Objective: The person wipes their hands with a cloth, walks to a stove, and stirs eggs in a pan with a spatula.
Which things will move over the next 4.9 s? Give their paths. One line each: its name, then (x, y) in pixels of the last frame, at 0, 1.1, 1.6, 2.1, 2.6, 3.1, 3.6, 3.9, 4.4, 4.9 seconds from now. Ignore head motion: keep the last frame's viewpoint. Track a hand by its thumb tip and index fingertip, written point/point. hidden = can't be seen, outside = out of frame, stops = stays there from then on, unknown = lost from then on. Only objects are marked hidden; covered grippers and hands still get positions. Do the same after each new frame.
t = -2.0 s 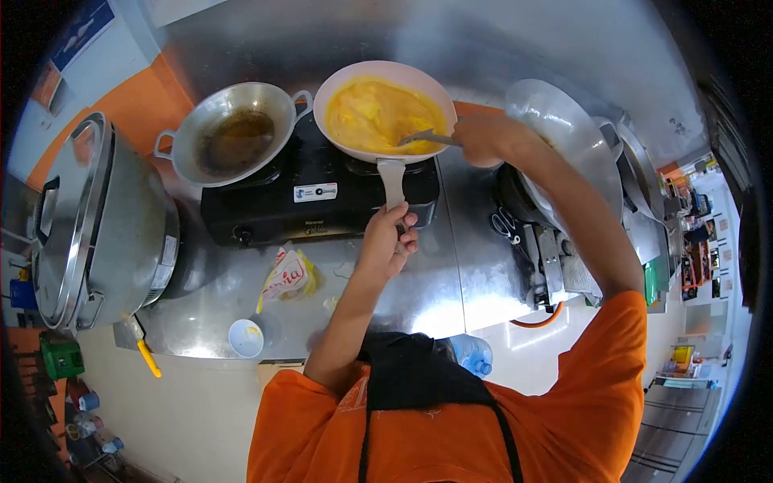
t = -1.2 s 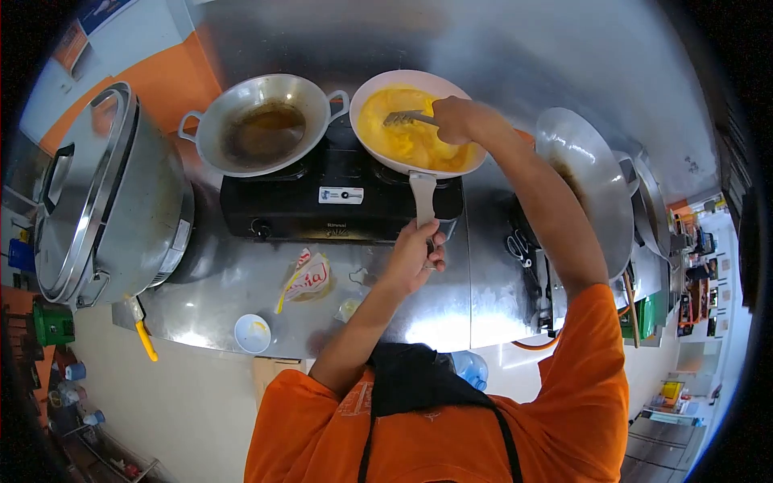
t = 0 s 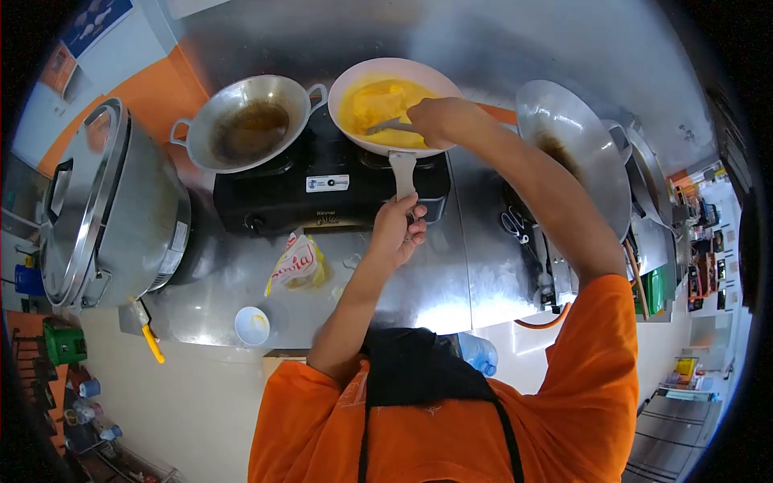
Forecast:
gray slotted spatula: (400, 126) (410, 103) (406, 88) (448, 126) (445, 113) (406, 84) (395, 119) (415, 135) (406, 135) (392, 98)
right hand: (435, 135)/(428, 131) (444, 111)/(440, 110) (434, 93)/(428, 88) (482, 140)/(477, 134) (479, 124)/(475, 124) (433, 92)/(432, 90) (426, 135)/(423, 130) (457, 152)/(450, 145) (438, 150)/(432, 146) (407, 116)/(405, 110)

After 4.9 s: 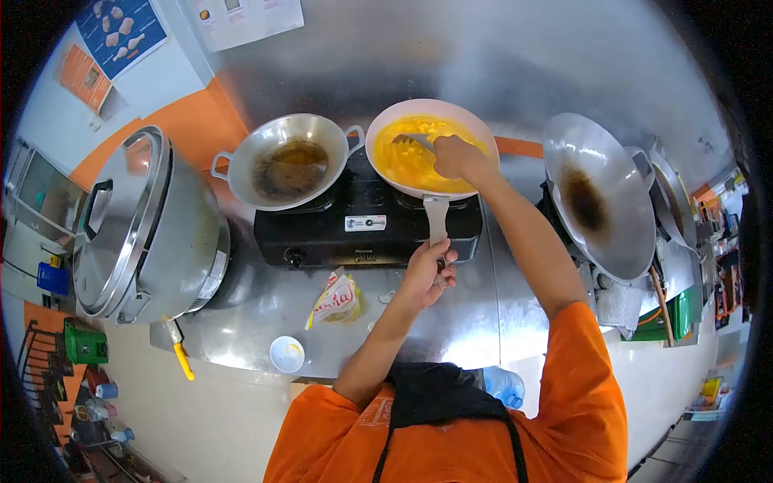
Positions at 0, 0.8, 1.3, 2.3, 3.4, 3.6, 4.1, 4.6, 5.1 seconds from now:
gray slotted spatula: (426, 144) (481, 183) (486, 158) (456, 173) (428, 143) (439, 146) (464, 185) (476, 162) (460, 139)
right hand: (441, 161)/(439, 155) (510, 202)/(507, 198) (508, 180)/(508, 174) (485, 194)/(479, 189) (443, 164)/(441, 156) (459, 165)/(456, 159) (499, 205)/(492, 201) (511, 177)/(505, 178) (489, 153)/(491, 153)

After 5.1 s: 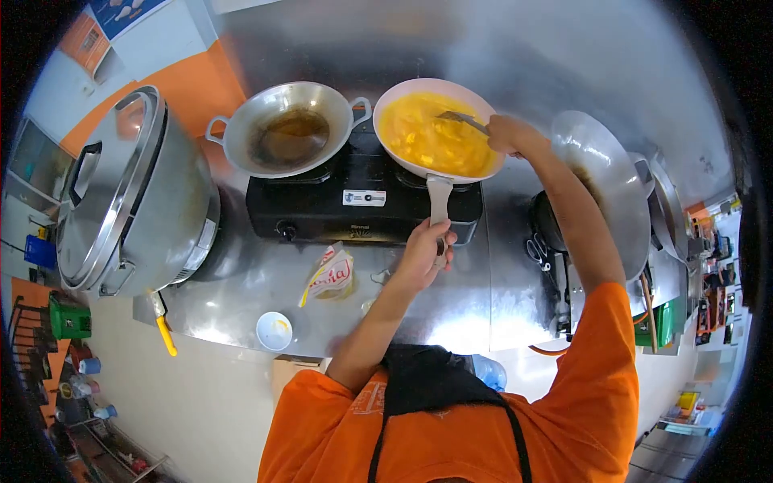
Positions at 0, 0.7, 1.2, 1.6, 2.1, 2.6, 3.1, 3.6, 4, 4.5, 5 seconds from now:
pink frying pan: (438, 130) (438, 134) (428, 133) (422, 128) (426, 124) (435, 121) (438, 127) (443, 122) (441, 123) (432, 122) (431, 125)
gray slotted spatula: (471, 122) (495, 154) (501, 159) (484, 128) (451, 107) (417, 114) (415, 120) (451, 124) (495, 115) (494, 99) (498, 108)
left hand: (447, 221)/(447, 225) (448, 223)/(447, 225) (449, 221)/(449, 225) (448, 221)/(448, 223) (454, 235)/(447, 221) (454, 236)/(448, 226) (456, 231)/(449, 218) stops
right hand: (500, 139)/(502, 139) (525, 177)/(520, 171) (528, 172)/(525, 170) (509, 147)/(498, 135) (491, 115)/(482, 105) (428, 76)/(423, 76) (395, 89)/(386, 93) (436, 99)/(431, 102) (524, 92)/(522, 91) (505, 70)/(525, 67) (504, 84)/(514, 81)

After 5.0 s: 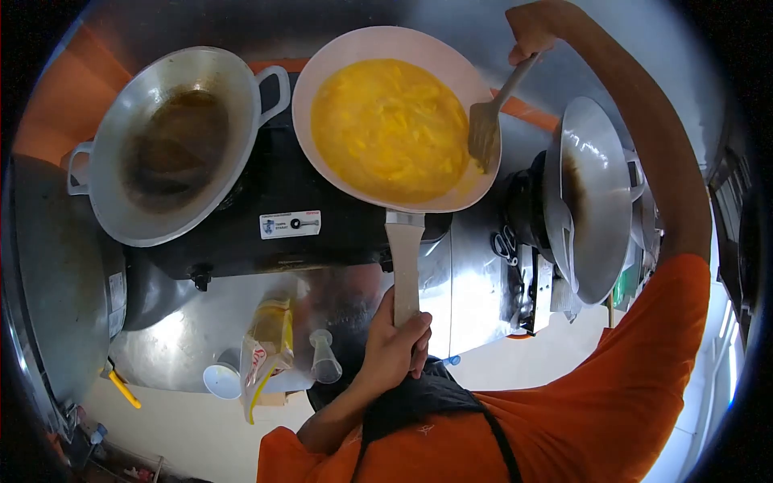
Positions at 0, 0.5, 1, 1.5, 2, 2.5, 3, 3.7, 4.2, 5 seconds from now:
pink frying pan: (396, 120) (408, 125) (430, 151) (440, 173) (430, 182) (433, 185) (429, 183) (437, 187) (440, 192) (431, 174)
gray slotted spatula: (504, 93) (463, 150) (410, 160) (407, 131) (460, 182) (497, 233) (450, 144) (478, 178) (510, 247) (466, 120)
right hand: (522, 60)/(538, 59) (507, 127)/(528, 142) (468, 175)/(452, 163) (434, 152)/(442, 147) (523, 222)/(517, 185) (541, 270)/(537, 254) (487, 170)/(483, 161) (507, 213)/(502, 197) (539, 282)/(536, 262) (496, 148)/(490, 133)

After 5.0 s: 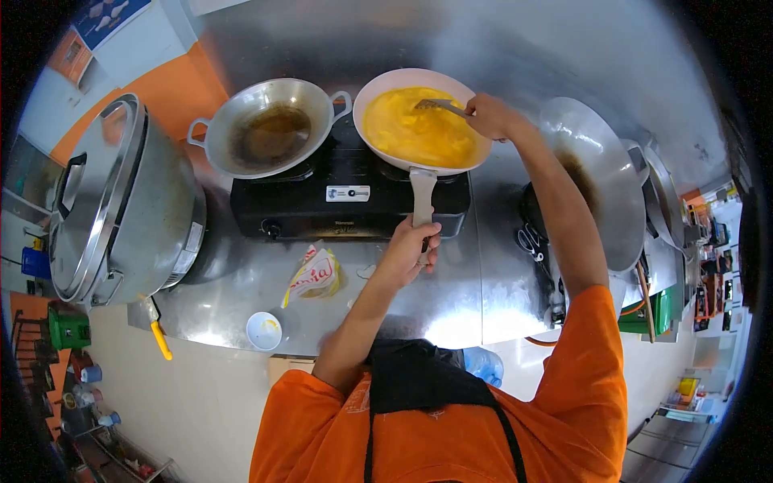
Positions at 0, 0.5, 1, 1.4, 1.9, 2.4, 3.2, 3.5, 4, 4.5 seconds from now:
gray slotted spatula: (451, 107) (469, 118) (473, 164) (441, 131) (419, 127) (454, 160) (417, 132) (425, 113) (451, 151) (475, 155)
right hand: (471, 118)/(470, 115) (495, 134)/(492, 135) (501, 182)/(496, 175) (465, 146)/(462, 143) (445, 143)/(440, 142) (489, 182)/(482, 171) (442, 147)/(439, 143) (441, 128)/(442, 126) (481, 174)/(476, 168) (505, 175)/(501, 167)

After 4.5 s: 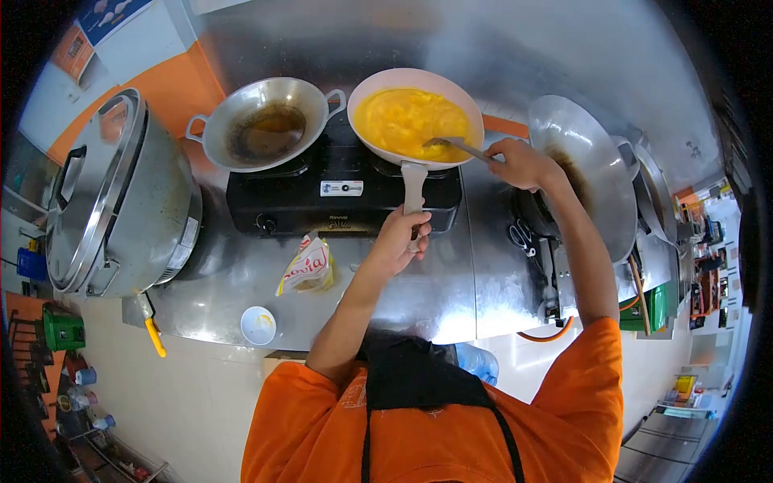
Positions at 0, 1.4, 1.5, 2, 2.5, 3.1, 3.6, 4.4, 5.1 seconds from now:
gray slotted spatula: (465, 147) (457, 140) (446, 142) (408, 123) (427, 109) (462, 154) (457, 124) (466, 127) (445, 159)
right hand: (494, 165)/(491, 158) (505, 140)/(499, 137) (491, 145)/(487, 142) (431, 137)/(431, 133) (449, 120)/(450, 122) (497, 168)/(493, 160) (488, 135)/(485, 134) (491, 139)/(488, 138) (476, 175)/(470, 167)

